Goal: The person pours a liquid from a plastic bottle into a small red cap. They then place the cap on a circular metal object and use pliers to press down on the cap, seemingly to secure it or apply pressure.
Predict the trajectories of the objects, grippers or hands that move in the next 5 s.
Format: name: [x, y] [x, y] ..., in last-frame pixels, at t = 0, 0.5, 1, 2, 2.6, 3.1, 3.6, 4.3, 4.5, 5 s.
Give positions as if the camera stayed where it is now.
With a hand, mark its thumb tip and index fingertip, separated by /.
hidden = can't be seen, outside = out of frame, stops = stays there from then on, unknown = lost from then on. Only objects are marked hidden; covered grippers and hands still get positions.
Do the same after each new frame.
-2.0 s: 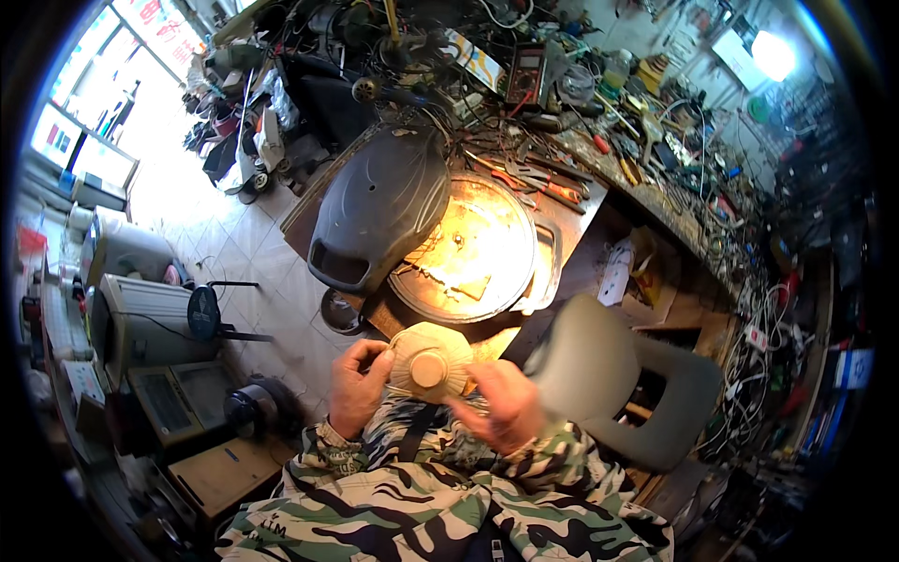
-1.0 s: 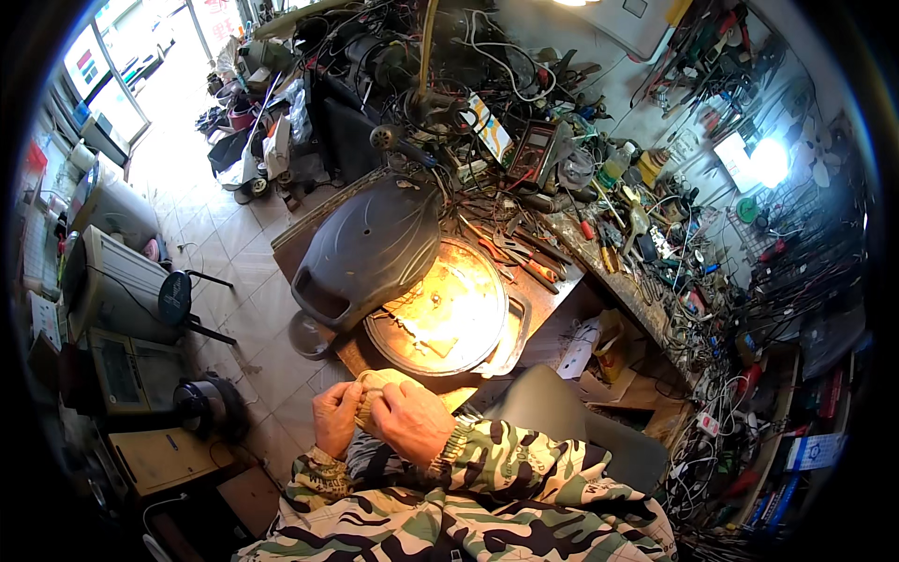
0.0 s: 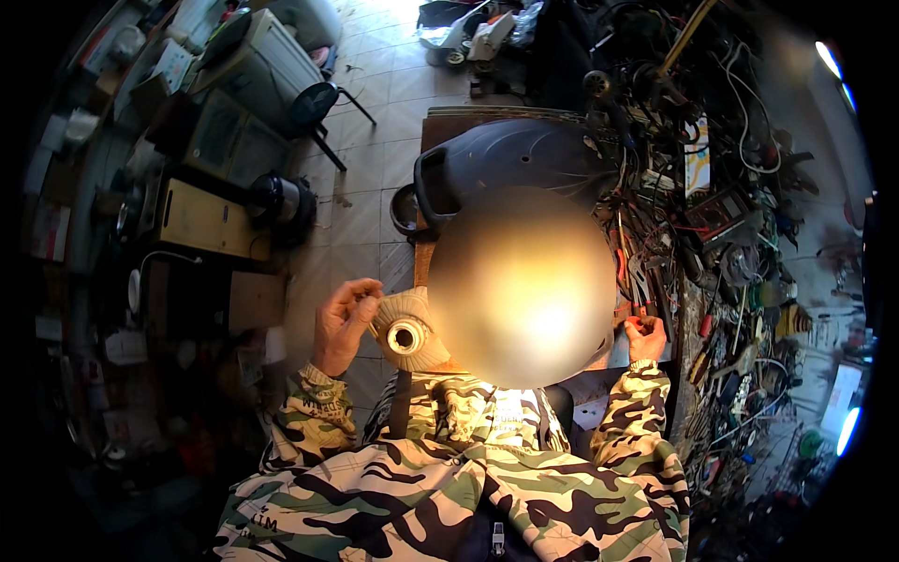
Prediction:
clear plastic bottle with carry handle: [412, 332] [408, 326] [394, 320] [424, 322] [461, 343] [473, 350] [478, 363] [491, 374] [496, 376] [500, 378]
small red cap: [639, 325] [616, 323] [611, 321] [632, 342] [529, 373] [523, 391] [525, 411] [534, 421] [538, 421] [542, 420]
left hand: [372, 301]/[377, 285] [387, 352]/[355, 294] [387, 345]/[373, 296] [407, 346]/[402, 299] [471, 374]/[476, 335] [494, 390]/[503, 354] [490, 399]/[510, 371] [501, 409]/[524, 385] [505, 412]/[530, 388] [504, 415]/[537, 390]
right hand: [628, 322]/[642, 318] [613, 331]/[627, 329] [610, 343]/[629, 336] [620, 348]/[646, 335] [522, 383]/[544, 357] [512, 401]/[537, 379] [512, 417]/[540, 403] [521, 424]/[547, 410] [525, 425]/[550, 411] [530, 424]/[553, 411]

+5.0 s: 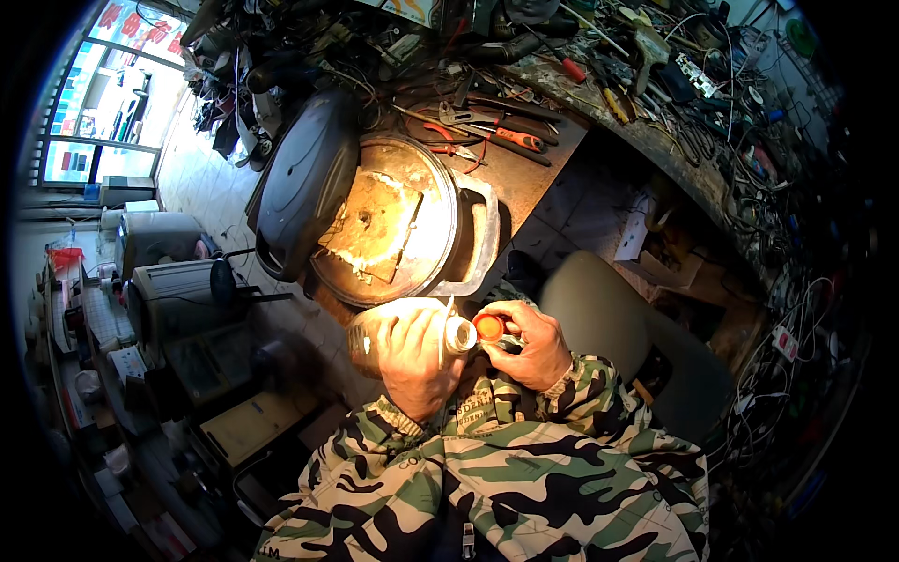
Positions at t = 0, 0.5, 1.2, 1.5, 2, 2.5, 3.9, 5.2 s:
clear plastic bottle with carry handle: [403, 334] [407, 335] [414, 336] [417, 335] [420, 337] [424, 334] [425, 337] [346, 353]
small red cap: [489, 327] [496, 323] [505, 324] [509, 325] [514, 324] [519, 321] [519, 326] [518, 185]
left hand: [459, 355]/[442, 312] [465, 354]/[452, 310] [474, 353]/[463, 309] [479, 350]/[467, 309] [487, 348]/[477, 308] [490, 342]/[482, 304] [491, 346]/[484, 308] [371, 387]/[337, 353]
right hand: [484, 341]/[487, 310] [493, 338]/[495, 308] [500, 337]/[503, 309] [503, 336]/[508, 310] [510, 337]/[514, 310] [516, 333]/[518, 307] [515, 338]/[517, 311] [516, 200]/[523, 172]

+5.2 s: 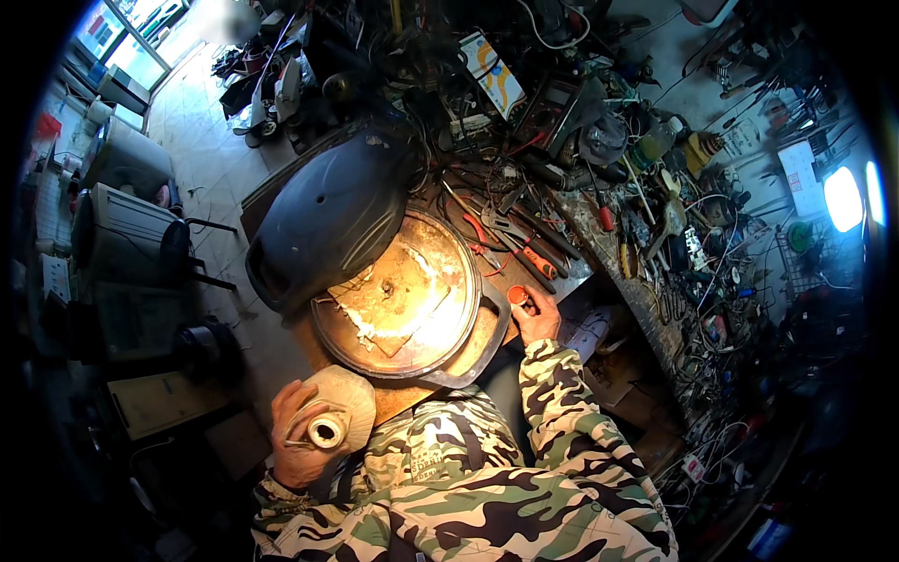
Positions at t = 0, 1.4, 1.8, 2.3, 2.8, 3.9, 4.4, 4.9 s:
clear plastic bottle with carry handle: [334, 410] [267, 436] [284, 441] [192, 437] [134, 412] [127, 262] [149, 244] [163, 250]
left hand: [353, 448]/[326, 409] [334, 448]/[300, 392] [301, 401]/[310, 391] [256, 422]/[270, 433] [160, 398]/[172, 406] [124, 266]/[128, 271] [146, 253]/[150, 258] [146, 251]/[152, 250]
right hand: [510, 307]/[525, 285] [325, 401]/[323, 378] [338, 385]/[338, 372] [363, 372]/[369, 362] [268, 382]/[276, 378] [294, 347]/[302, 351] [250, 391]/[261, 396] [234, 404]/[242, 411]

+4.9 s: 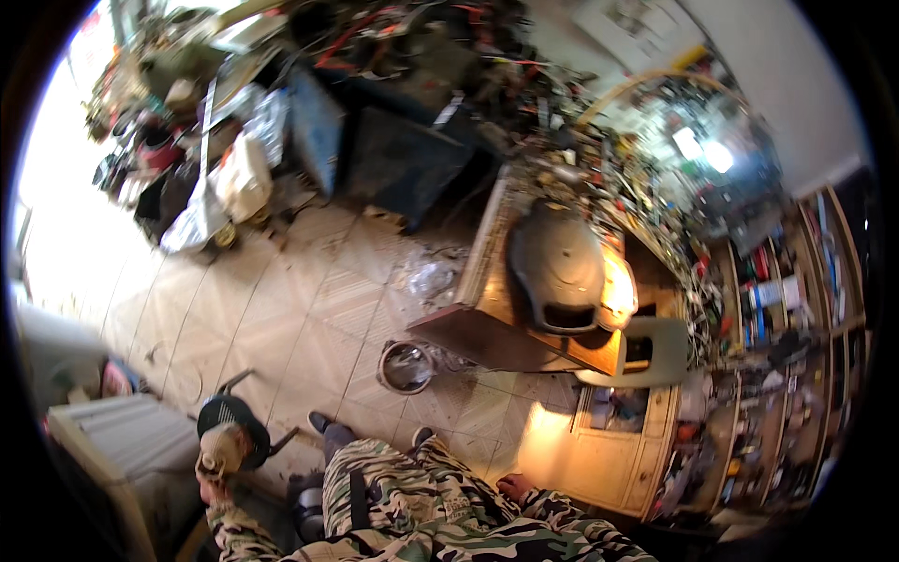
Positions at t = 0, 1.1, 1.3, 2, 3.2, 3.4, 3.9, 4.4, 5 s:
small red cap: hidden hidden hidden [612, 258] [612, 258] [612, 258] [612, 258] [609, 261] [632, 244]
left hand: [199, 466]/[203, 457] [569, 373]/[556, 375] [586, 366]/[572, 367] [582, 370]/[565, 365] [577, 369]/[563, 373] [578, 359]/[566, 366] [582, 379]/[575, 389] [590, 375]/[578, 378] [593, 368]/[582, 377]
right hand: [496, 484]/[497, 486] [555, 448]/[547, 454] [579, 437]/[571, 444] [607, 379]/[605, 381] [587, 336]/[588, 341] [589, 313]/[590, 319] [611, 267]/[608, 260] [605, 274]/[601, 260] [624, 257]/[620, 243]

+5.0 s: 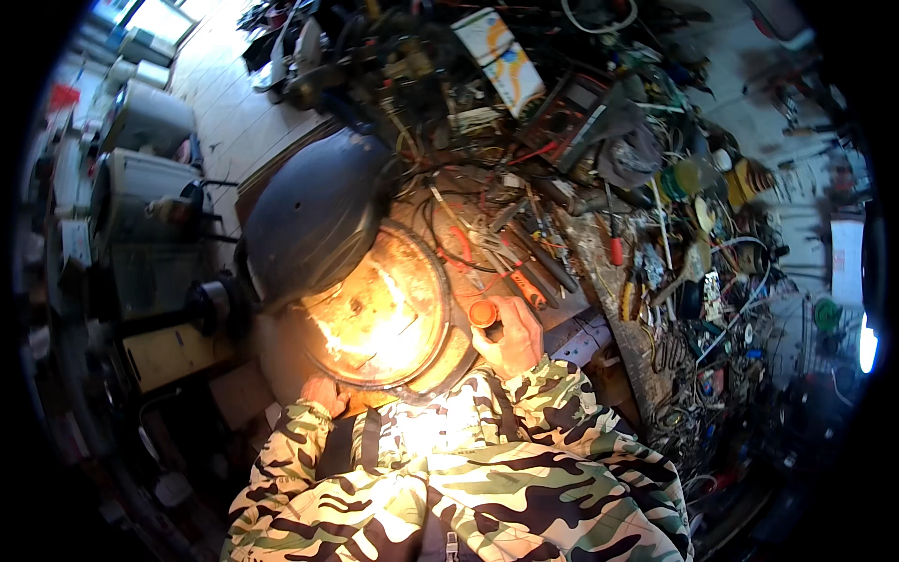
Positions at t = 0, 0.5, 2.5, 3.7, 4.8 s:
small red cap: [483, 313] [384, 321] hidden [357, 307] [356, 305]
right hand: [476, 324]/[488, 296] [397, 331]/[404, 303] unknown

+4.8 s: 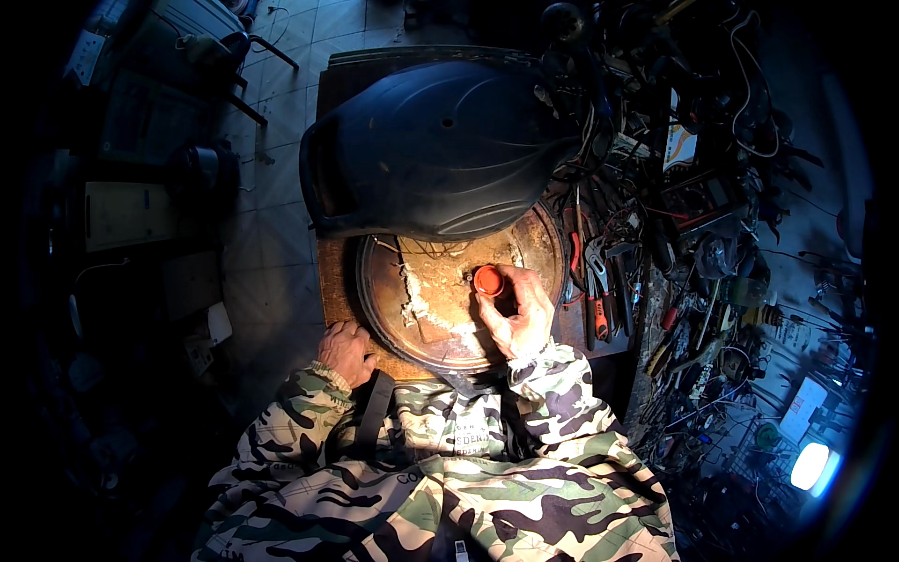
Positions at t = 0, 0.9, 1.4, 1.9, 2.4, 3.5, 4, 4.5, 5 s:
small red cap: [489, 280] [485, 280] [486, 281] [485, 280] [484, 280] [518, 283] [523, 272] [520, 253] [520, 253]

